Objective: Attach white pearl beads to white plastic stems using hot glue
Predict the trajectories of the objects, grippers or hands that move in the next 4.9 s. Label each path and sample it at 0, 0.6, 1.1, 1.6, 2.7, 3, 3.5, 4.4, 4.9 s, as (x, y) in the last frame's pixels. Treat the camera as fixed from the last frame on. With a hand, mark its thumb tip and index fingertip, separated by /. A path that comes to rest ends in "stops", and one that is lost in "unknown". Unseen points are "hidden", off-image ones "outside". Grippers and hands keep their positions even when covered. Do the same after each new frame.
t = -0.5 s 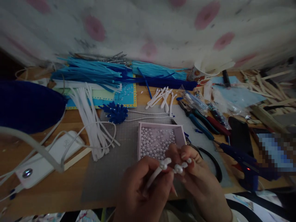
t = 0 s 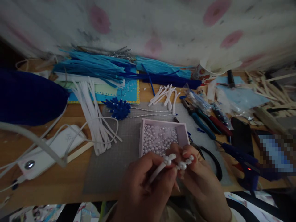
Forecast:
bent white stem with pearl tips: (162, 167) (158, 166) (145, 160) (141, 158) (178, 164) (179, 165) (179, 164) (182, 165) (182, 166)
small white pearl bead: (191, 158) (182, 162) (166, 157) (160, 156) (198, 172) (199, 173) (195, 176) (199, 184) (197, 187)
small white pearl bead: hidden hidden hidden hidden (185, 149) (188, 152) (188, 152) (190, 154) (190, 157)
left hand: (179, 171)/(172, 175) (173, 167)/(167, 179) (158, 160)/(155, 166) (153, 159)/(149, 163) (178, 159)/(188, 187) (177, 161)/(181, 188) (180, 162)/(179, 184) (180, 165)/(185, 186) (180, 166)/(182, 187)
right hand: (192, 160)/(186, 159) (178, 160)/(178, 157) (179, 133)/(175, 133) (170, 131)/(163, 133) (185, 144)/(177, 150) (187, 151)/(182, 150) (186, 153)/(185, 148) (188, 156)/(187, 150) (189, 161)/(186, 156)

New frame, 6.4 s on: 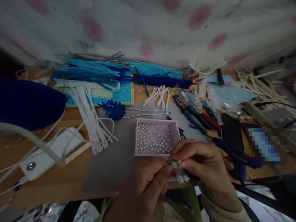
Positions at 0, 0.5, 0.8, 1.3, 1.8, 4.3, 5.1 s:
bent white stem with pearl tips: (173, 168) (172, 164) (164, 158) (169, 167) (173, 177) (176, 211) (173, 201)
blue hot glue gun: (236, 154) (236, 154) (236, 154) (236, 154) (236, 154) outside outside
left hand: (172, 162)/(176, 183) (170, 159)/(175, 181) (164, 151)/(167, 167) (171, 166)/(168, 179) (178, 176)/(167, 186) (171, 202)/(177, 209) (171, 194)/(174, 200)
right hand: (175, 164)/(175, 162) (175, 162)/(175, 152) (182, 147)/(179, 144) (177, 171)/(176, 167) (180, 179)/(175, 176) outside/(233, 221) outside/(230, 211)

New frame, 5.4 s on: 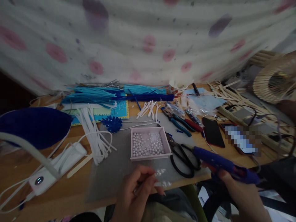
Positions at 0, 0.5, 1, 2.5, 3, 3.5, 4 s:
bent white stem with pearl tips: (155, 178) (144, 167) (137, 159) (131, 151) (132, 151) (137, 149) (144, 147)
blue hot glue gun: (223, 165) (219, 151) (214, 149) stops
left hand: (155, 170)/(155, 176) (143, 160)/(143, 165) (137, 152)/(137, 158) (131, 145)/(130, 150) (132, 146)/(131, 150) unknown
right hand: (212, 158)/(208, 163) (209, 148)/(213, 154) (175, 144)/(172, 144) (156, 143)/(153, 147) (148, 137)/(152, 143) (148, 130)/(151, 132) (150, 132)/(149, 133)

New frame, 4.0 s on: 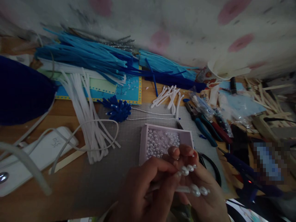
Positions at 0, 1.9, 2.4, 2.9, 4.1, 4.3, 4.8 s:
bent white stem with pearl tips: (178, 181) (179, 184) (178, 184) (177, 181) (174, 179) (173, 179) (173, 177)
tiny white pearl bead: (195, 166) (195, 168) (195, 169) (194, 167) (186, 163) (185, 163) (184, 161)
right hand: (190, 153)/(187, 154) (197, 161)/(194, 164) (197, 163)/(194, 166) (207, 159)/(194, 156) unknown

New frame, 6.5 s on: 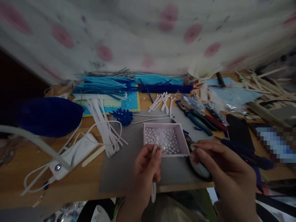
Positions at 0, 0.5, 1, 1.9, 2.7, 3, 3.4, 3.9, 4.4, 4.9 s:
bent white stem with pearl tips: (154, 166) (155, 165) (167, 165) (171, 167) (171, 166) (172, 166) (153, 159) (138, 150) (132, 152) (134, 151)
blue hot glue gun: (246, 155) hidden hidden (258, 197) (253, 193) (250, 185) (258, 158) (241, 149) stops
left hand: (164, 146)/(159, 154) (164, 148)/(157, 154) (180, 153)/(169, 159) (188, 167)/(175, 166) (189, 165)/(175, 164) (191, 166)/(177, 170) (164, 155)/(156, 156) (145, 145)/(141, 150) (142, 146)/(140, 154) (143, 146)/(141, 154)

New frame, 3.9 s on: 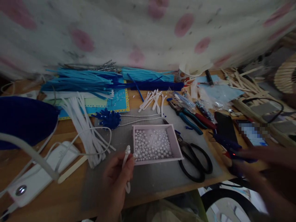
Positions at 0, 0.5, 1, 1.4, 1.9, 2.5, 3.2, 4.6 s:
bent white stem with pearl tips: (125, 161) (118, 164) (120, 162) (121, 160) (130, 158) (145, 157) stops
left hand: (133, 155)/(130, 159) (130, 157)/(127, 165) (131, 157)/(130, 164) (129, 154)/(129, 161) (139, 150)/(139, 158) (154, 154)/(151, 164) (155, 156)/(148, 168) (156, 153)/(147, 166)

